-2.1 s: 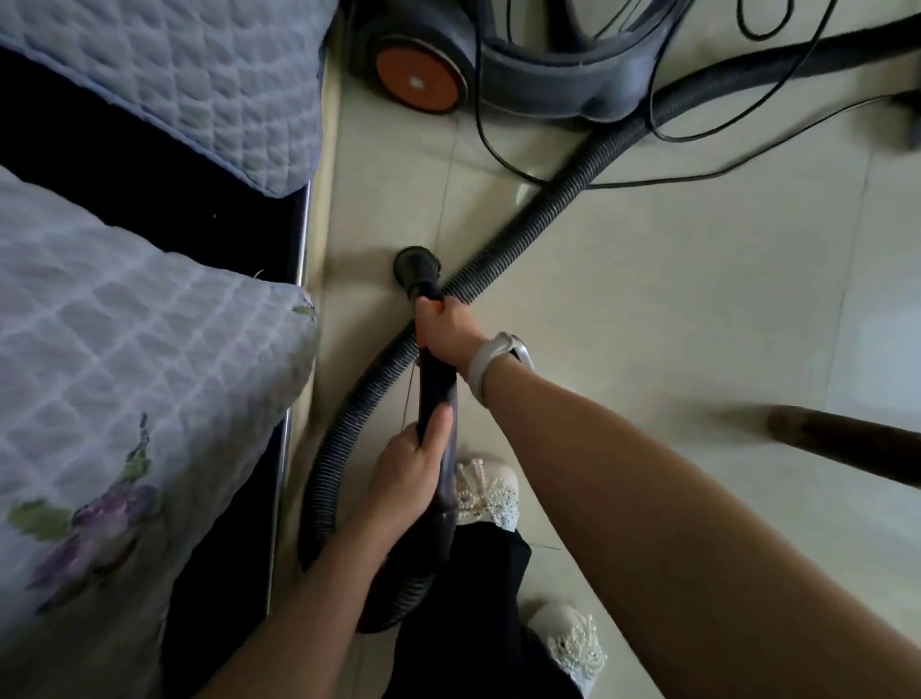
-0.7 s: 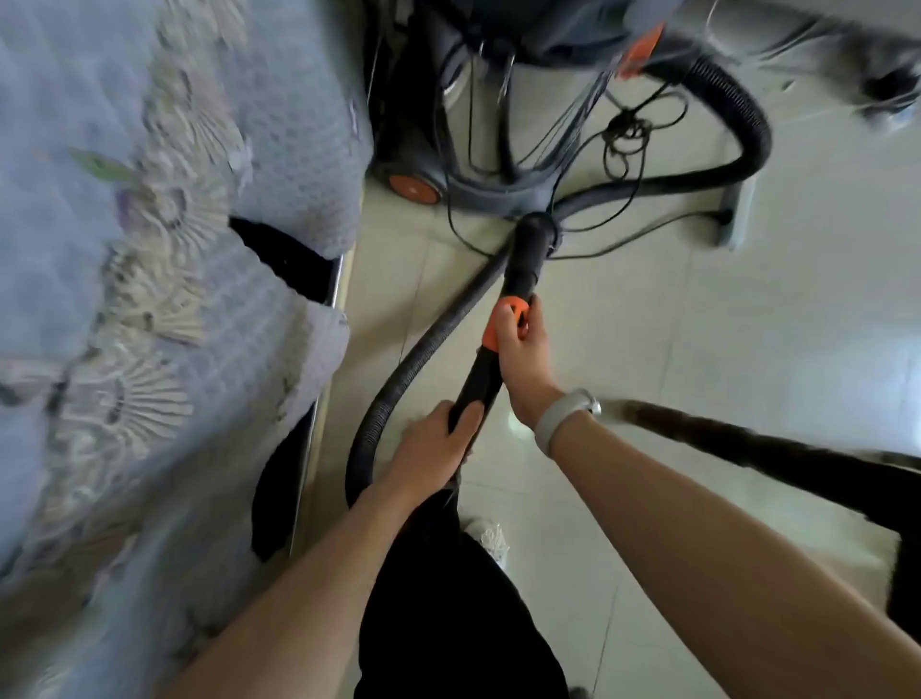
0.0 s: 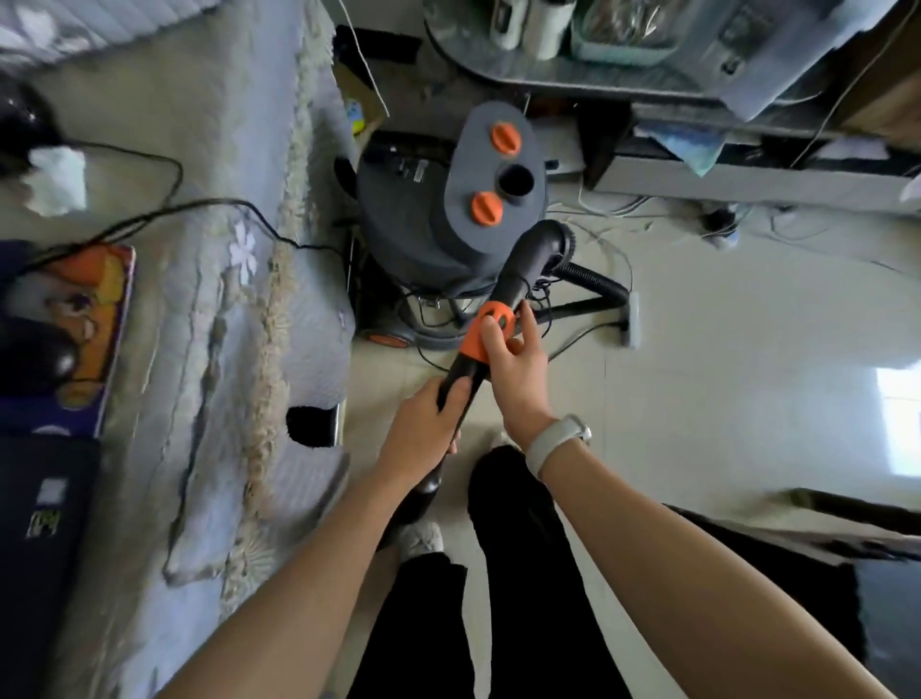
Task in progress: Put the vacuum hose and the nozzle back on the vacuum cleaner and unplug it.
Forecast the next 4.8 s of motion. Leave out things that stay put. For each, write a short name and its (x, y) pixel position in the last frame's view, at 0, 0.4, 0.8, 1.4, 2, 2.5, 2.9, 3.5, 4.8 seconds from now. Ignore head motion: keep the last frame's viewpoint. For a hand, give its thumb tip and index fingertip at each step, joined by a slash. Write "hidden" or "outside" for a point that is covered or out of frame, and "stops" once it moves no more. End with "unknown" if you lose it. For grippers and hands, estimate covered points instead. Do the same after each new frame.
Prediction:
black vacuum hose with orange-collared nozzle: (479, 346) (451, 193) (444, 152) (440, 151) (435, 140) (452, 139) (470, 141) (530, 145) outside
left hand: (462, 379)/(462, 407) (444, 212)/(449, 243) (439, 171)/(436, 202) (434, 167)/(435, 197) (431, 157)/(434, 185) (441, 164)/(451, 178) (464, 154)/(468, 166) (459, 188)/(447, 159) (425, 4)/outside
right hand: (486, 321)/(503, 297) (525, 202)/(525, 203) (491, 212)/(490, 202) (493, 166)/(498, 157) (520, 144)/(504, 130) (484, 167)/(456, 106) (479, 128)/(466, 114) (578, 141)/(588, 111) (606, 2)/outside

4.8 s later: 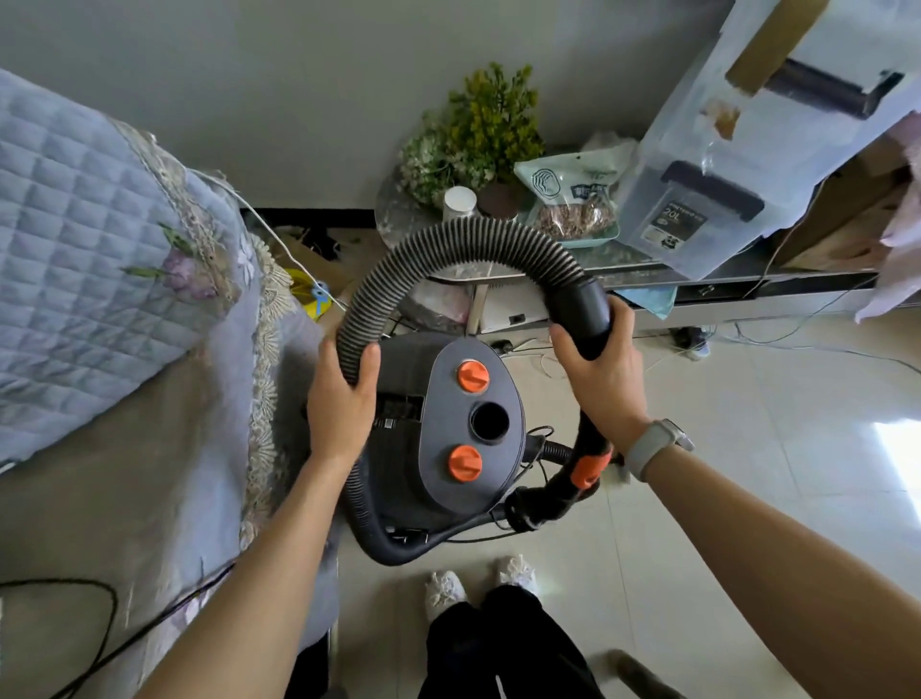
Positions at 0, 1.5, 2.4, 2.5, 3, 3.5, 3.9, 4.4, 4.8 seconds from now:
black vacuum hose with orange-collared nozzle: (554, 274) (512, 291) (489, 297) (487, 305) (482, 313) (472, 299) (470, 304) (476, 315) (514, 354)
left hand: (373, 342)/(348, 322) (400, 471)/(361, 437) (329, 367)/(319, 337) (329, 367)/(322, 345) (314, 408)/(316, 376) (317, 413)/(305, 392) (319, 410)/(313, 391) (313, 386)/(303, 370) (479, 434)/(474, 410)
right hand: (554, 327)/(592, 301) (531, 366)/(564, 363) (524, 411)/(554, 405) (524, 412)/(557, 403) (519, 406)/(549, 401) (507, 390)/(539, 380) (501, 389)/(534, 379) (508, 403)/(539, 395) (544, 437)/(572, 428)

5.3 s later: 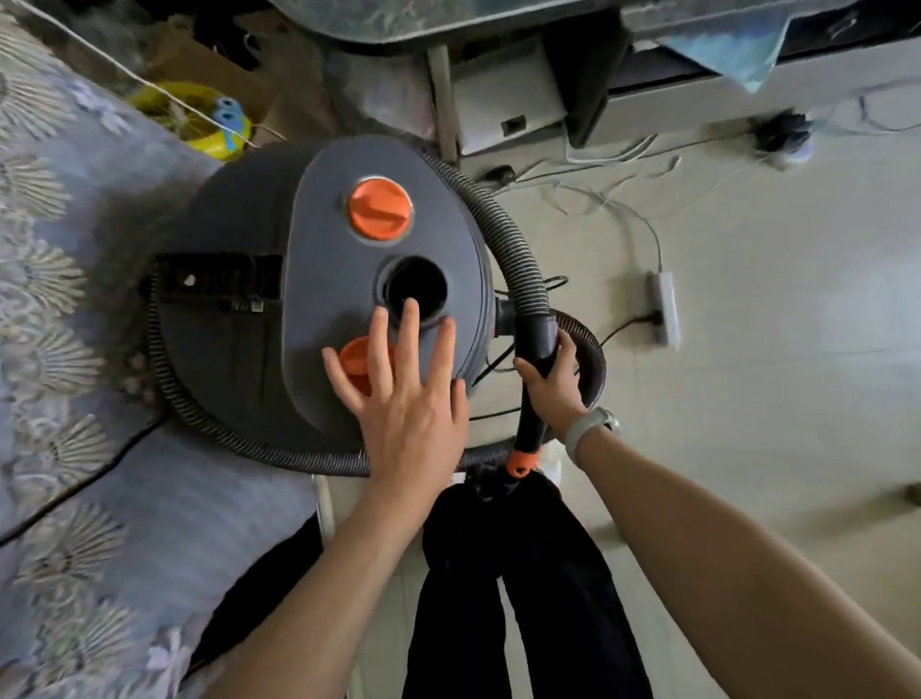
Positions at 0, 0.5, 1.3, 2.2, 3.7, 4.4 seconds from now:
black vacuum hose with orange-collared nozzle: (497, 231) (495, 199) (498, 142) (596, 372) stops
left hand: (446, 383)/(440, 321) (445, 371)/(440, 311) (448, 366)/(437, 305) (457, 407)/(443, 326) (783, 301)/(727, 289) (645, 332)/(630, 331)
right hand: (521, 364)/(554, 335) (549, 325)/(568, 295) (559, 324)/(575, 303) (606, 373)/(610, 337) (872, 211)/(815, 205) (667, 307)/(649, 305)

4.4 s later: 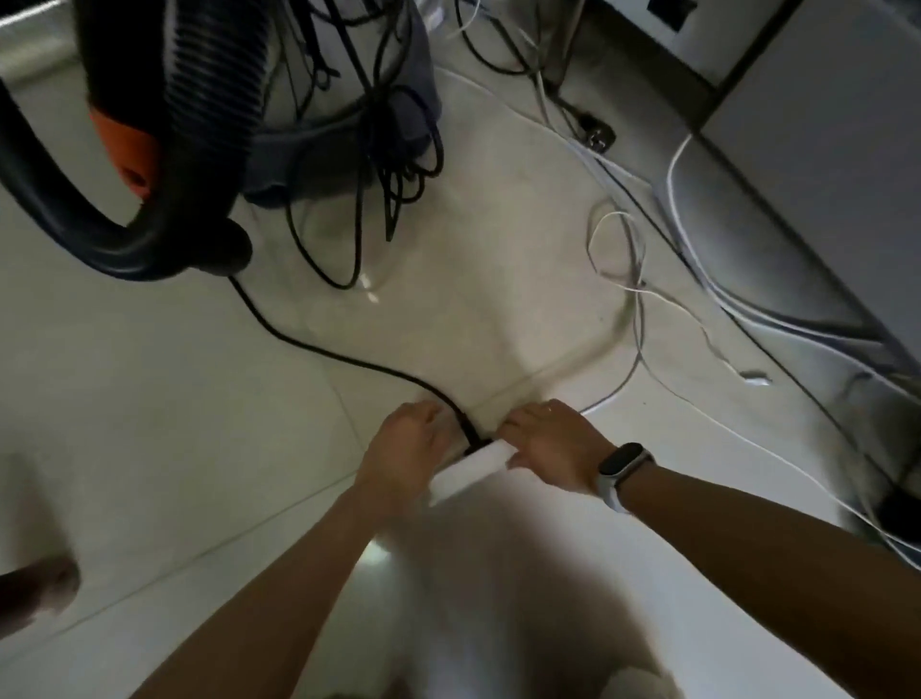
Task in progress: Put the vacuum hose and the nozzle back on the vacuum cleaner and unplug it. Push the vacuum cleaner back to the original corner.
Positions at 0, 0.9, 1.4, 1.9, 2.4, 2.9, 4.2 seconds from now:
black power cord with plug: (381, 369) (414, 392) (415, 383) (423, 375) hidden hidden hidden
white power strip: (478, 466) (493, 416) (500, 403) (499, 404) (530, 403) stops
left hand: (440, 426)/(438, 409) (470, 439)/(450, 406) (466, 424)/(450, 386) (465, 421)/(446, 389) (210, 417)/(72, 405) outside unknown
right hand: (511, 462)/(503, 433) (483, 414)/(511, 419) (483, 390)/(502, 394) (498, 395)/(521, 404) (434, 677)/(526, 623) outside/(66, 511) unknown

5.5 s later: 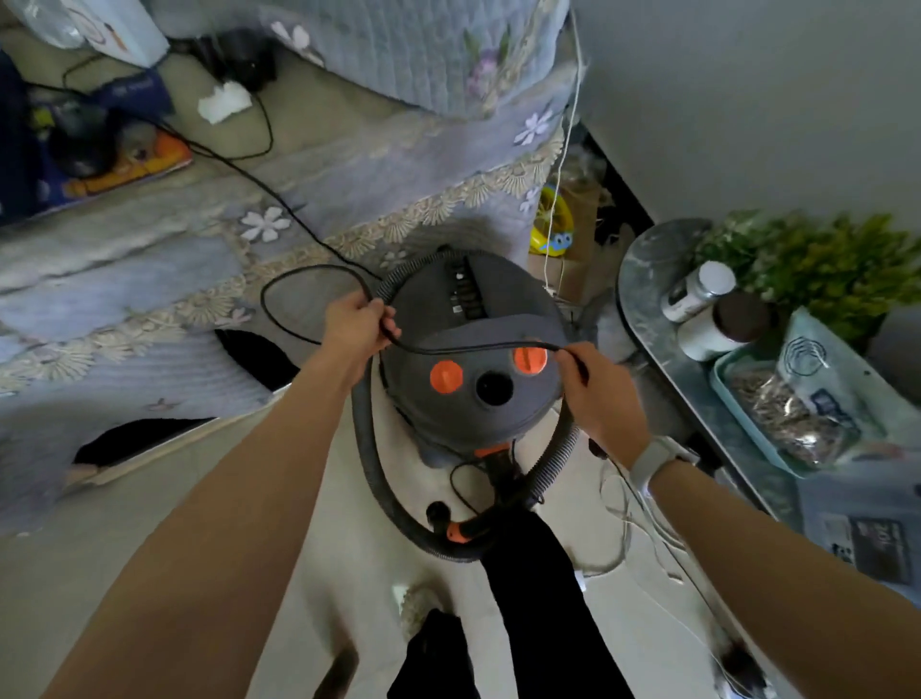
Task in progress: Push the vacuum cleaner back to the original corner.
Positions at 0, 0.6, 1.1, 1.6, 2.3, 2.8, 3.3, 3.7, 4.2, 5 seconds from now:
grey canister vacuum cleaner: (472, 353) (472, 353) (472, 353) (472, 353) (472, 353) (472, 353) (472, 353) (472, 348) (472, 353) (367, 417)
black power cord with plug: (453, 349) (610, 272) (638, 242) (605, 431) (491, 474) (475, 490) (488, 463) (488, 463) hidden hidden
left hand: (372, 310)/(378, 308) (570, 247)/(560, 265) (592, 303)/(602, 308) (543, 406)/(551, 410) (463, 496)/(468, 502) (431, 486)/(439, 478) (446, 450)/(444, 439) (478, 355)/(463, 344) (486, 307)/(466, 329) (366, 420)/(347, 388)
right hand: (559, 352)/(556, 356) (676, 283)/(675, 293) (675, 274)/(664, 284) (611, 459)/(605, 457) (526, 444)/(529, 432) (508, 492)/(507, 484) (527, 441)/(514, 423) (521, 334)/(498, 316) (473, 293)/(435, 281) (397, 401)/(397, 367)

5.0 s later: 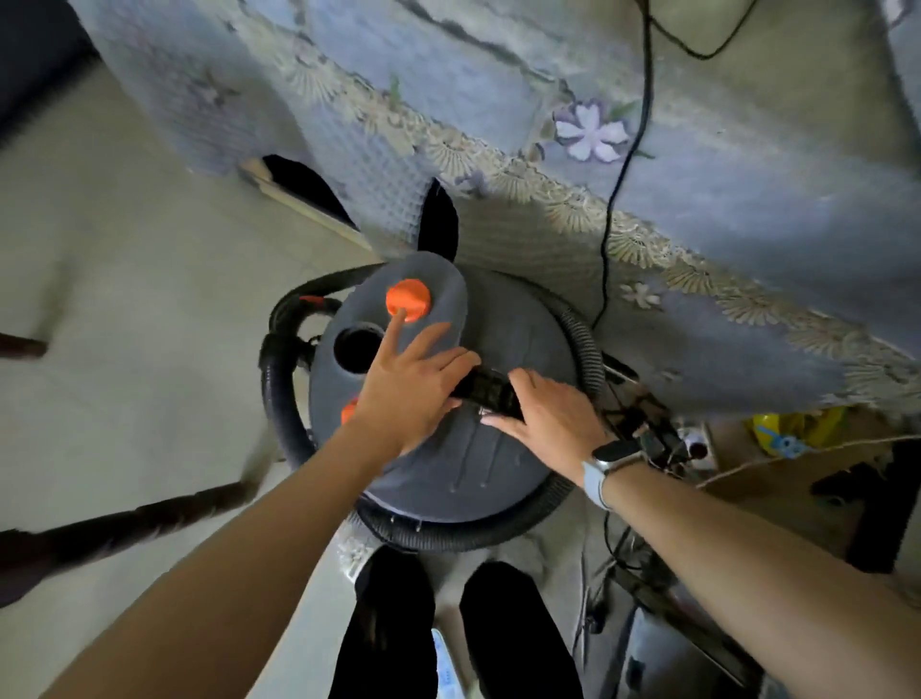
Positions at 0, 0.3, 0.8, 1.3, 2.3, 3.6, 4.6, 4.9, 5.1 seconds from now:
grey canister vacuum cleaner: (446, 392) (314, 329) (168, 215) (6, 129) outside outside outside outside outside
left hand: (442, 406)/(461, 362) (287, 352)/(316, 305) (78, 231)/(45, 187) outside outside outside outside outside outside
right hand: (485, 426)/(522, 398) (299, 359)/(343, 353) (136, 213)/(183, 207) outside/(16, 107) outside outside outside outside outside

